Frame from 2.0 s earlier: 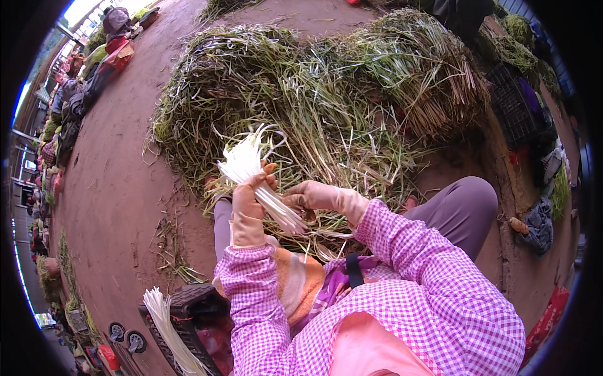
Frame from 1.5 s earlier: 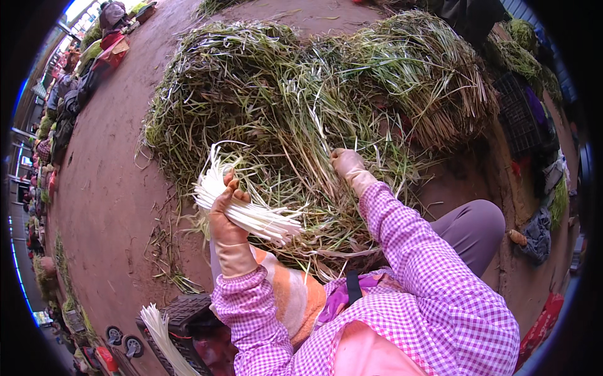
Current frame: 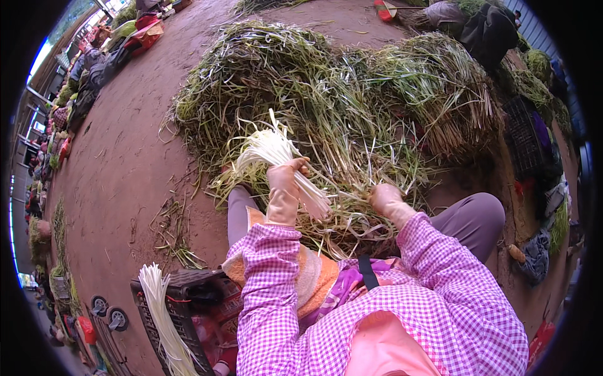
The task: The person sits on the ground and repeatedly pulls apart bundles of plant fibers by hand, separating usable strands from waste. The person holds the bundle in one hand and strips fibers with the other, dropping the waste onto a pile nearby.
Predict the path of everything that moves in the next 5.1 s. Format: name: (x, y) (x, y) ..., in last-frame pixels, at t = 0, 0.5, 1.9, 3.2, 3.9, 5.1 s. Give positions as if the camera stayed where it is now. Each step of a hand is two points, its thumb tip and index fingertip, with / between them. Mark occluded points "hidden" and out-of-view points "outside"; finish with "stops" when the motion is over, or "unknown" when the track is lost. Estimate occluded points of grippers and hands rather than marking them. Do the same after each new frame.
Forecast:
bundle of peeled white stalks: (285, 165) (292, 168) (274, 169) (299, 173) (313, 167) (297, 156)
left hand: (298, 159)/(304, 159) (305, 168)/(310, 163) (283, 157)/(290, 159) (300, 166)/(298, 146) (329, 165)/(337, 166) (337, 173)/(330, 167)
right hand: (371, 196)/(375, 198) (319, 172)/(311, 180) (335, 212)/(334, 206) (366, 164)/(347, 168) (348, 208)/(351, 199) (312, 152)/(311, 146)

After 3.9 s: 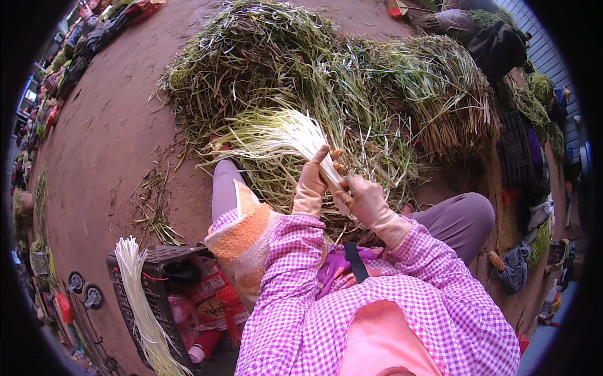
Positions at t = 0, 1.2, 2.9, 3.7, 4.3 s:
bundle of peeled white stalks: (307, 147) (292, 134) (282, 150) (286, 150) (280, 151)
single plant stalk: hidden hidden (325, 146) (306, 145) (297, 146)
left hand: (324, 147)/(332, 149) (331, 156)/(323, 149) (303, 149)/(302, 146) (307, 154)/(309, 157) (296, 150)/(302, 151)
right hand: (339, 192)/(343, 184) (310, 131)/(308, 124) (329, 182)/(321, 172) (315, 160)/(315, 163) (347, 163)/(345, 161)

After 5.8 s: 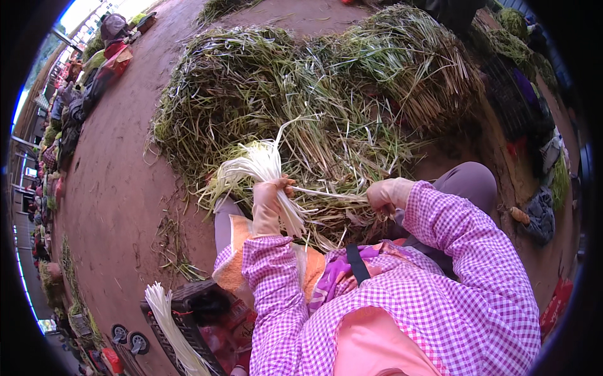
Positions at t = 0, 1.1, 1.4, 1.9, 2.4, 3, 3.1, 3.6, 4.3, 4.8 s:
bundle of peeled white stalks: (270, 177) (266, 217) (259, 227) (234, 255) (205, 235) (237, 184) (237, 185) (249, 179) (269, 173) (256, 177)
single plant stalk: (301, 190) (289, 172) (281, 184) (282, 195) hidden hidden hidden hidden hidden hidden
single plant stalk: hidden hidden hidden hidden hidden (299, 124) (305, 108) (286, 151) (281, 165) (300, 182)
left hand: (281, 176)/(283, 175) (277, 223)/(284, 216) (272, 246)/(280, 236) (242, 275)/(254, 270) (206, 247)/(211, 238) (230, 169)/(233, 158) (234, 168)/(235, 157) (264, 170)/(266, 167) (286, 171)/(290, 172) (271, 168)/(275, 167)
right hand: (382, 214)/(383, 217) (309, 150)/(297, 165) (294, 157)/(287, 161) (304, 140)/(295, 141) (380, 130)/(369, 127) (311, 143)/(311, 142) (310, 134)/(307, 131) (309, 188)/(307, 187) (294, 170)/(293, 173) (349, 173)/(350, 169)

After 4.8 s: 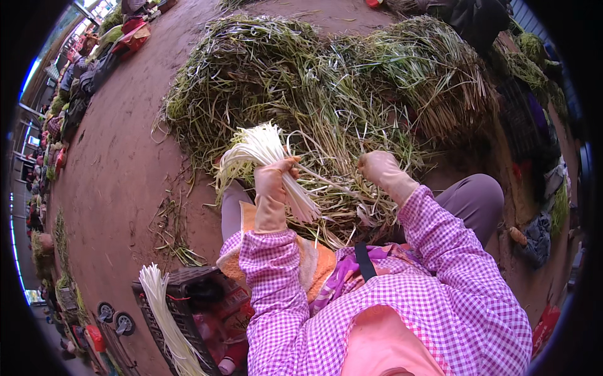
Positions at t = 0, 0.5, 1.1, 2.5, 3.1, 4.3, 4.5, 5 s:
bundle of peeled white stalks: (273, 164) (283, 157) (278, 163) (277, 161) (240, 174) (261, 173) (264, 169) (228, 170)
single plant stalk: (316, 176) (319, 166) (327, 160) (313, 157) hidden hidden hidden hidden
single plant stalk: hidden hidden hidden hidden hidden (313, 188) (300, 180) hidden
left hand: (290, 157)/(295, 156) (303, 168)/(303, 172) (292, 157)/(296, 156) (292, 161)/(292, 156) (230, 160)/(236, 142) (273, 159)/(274, 155) (274, 156)/(277, 152) (233, 158)/(222, 145)
right hand: (364, 173)/(365, 169) (358, 128)/(349, 133) (368, 115)/(358, 116) (340, 118)/(330, 120) (327, 149)/(325, 157) (376, 216)/(374, 211) (325, 179)/(319, 171) (328, 153)/(343, 141)

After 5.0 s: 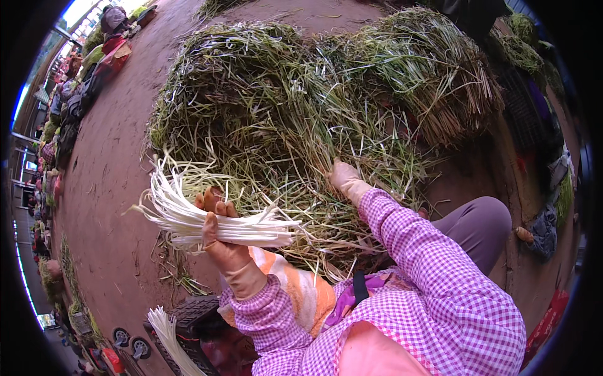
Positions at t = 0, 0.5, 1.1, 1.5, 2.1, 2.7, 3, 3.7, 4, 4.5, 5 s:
bundle of peeled white stalks: (213, 226) (244, 222) (244, 217) (247, 218) (240, 223) (218, 242) (228, 231) (254, 208) (258, 205) (258, 204) (238, 208)
handful of unpeeled green stalks: (316, 141) (308, 133) (331, 149) (312, 129) (302, 141) (302, 139) hidden hidden hidden hidden hidden
single plant stalk: hidden hidden hidden hidden hidden hidden (299, 145) (279, 162) (266, 178) (270, 181) (268, 205)
left hand: (216, 214)/(202, 196) (238, 208)/(230, 190) (240, 202)/(234, 185) (247, 204)/(239, 184) (236, 207)/(232, 191) (209, 226)/(201, 205) (226, 214)/(221, 198) (272, 194)/(266, 186) (271, 192)/(270, 186) (274, 197)/(280, 196) (254, 198)/(256, 197)
right hand: (323, 173)/(338, 157) (329, 165)/(327, 162) (361, 161)/(359, 160) (326, 158)/(330, 152) (330, 160)/(328, 154) (313, 166)/(313, 161) (316, 164)/(318, 161) (312, 198)/(311, 193) (311, 210)/(310, 202) (287, 198)/(289, 212) (341, 220)/(343, 215)

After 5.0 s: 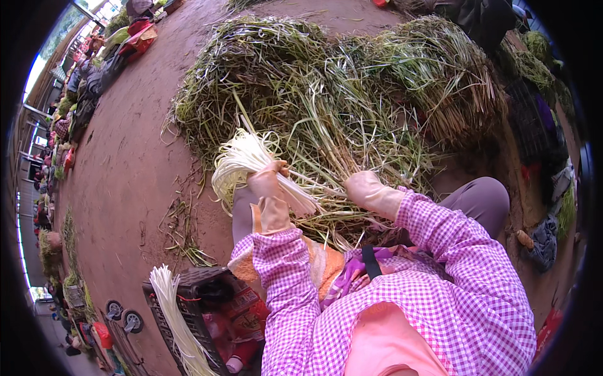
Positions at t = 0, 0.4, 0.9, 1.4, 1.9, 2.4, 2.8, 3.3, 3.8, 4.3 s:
bundle of peeled white stalks: (261, 169) (229, 185) (242, 181) (274, 175) (272, 171) (281, 172) (282, 166) (276, 169) (275, 171) (281, 165)
single plant stalk: (287, 172) (286, 183) (277, 159) (300, 185) hidden hidden hidden hidden hidden hidden
single plant stalk: hidden hidden hidden hidden (327, 128) (325, 121) (295, 145) (289, 158) (285, 156) (304, 158)
left hand: (277, 162)/(278, 162) (234, 170)/(240, 167) (246, 164)/(250, 159) (279, 166)/(282, 161) (277, 158)/(275, 146) (290, 155)/(288, 151) (296, 155)/(298, 153) (294, 159)/(299, 158) (289, 160)/(296, 160) (297, 160)/(301, 161)
right hand: (352, 195)/(355, 191) (397, 200)/(396, 196) (336, 186)/(333, 192) (331, 214)/(332, 214) (342, 164)/(348, 163) (345, 160)/(341, 157) (337, 184)/(334, 179) (328, 170)/(328, 171) (383, 158)/(383, 157) (316, 163)/(312, 172)

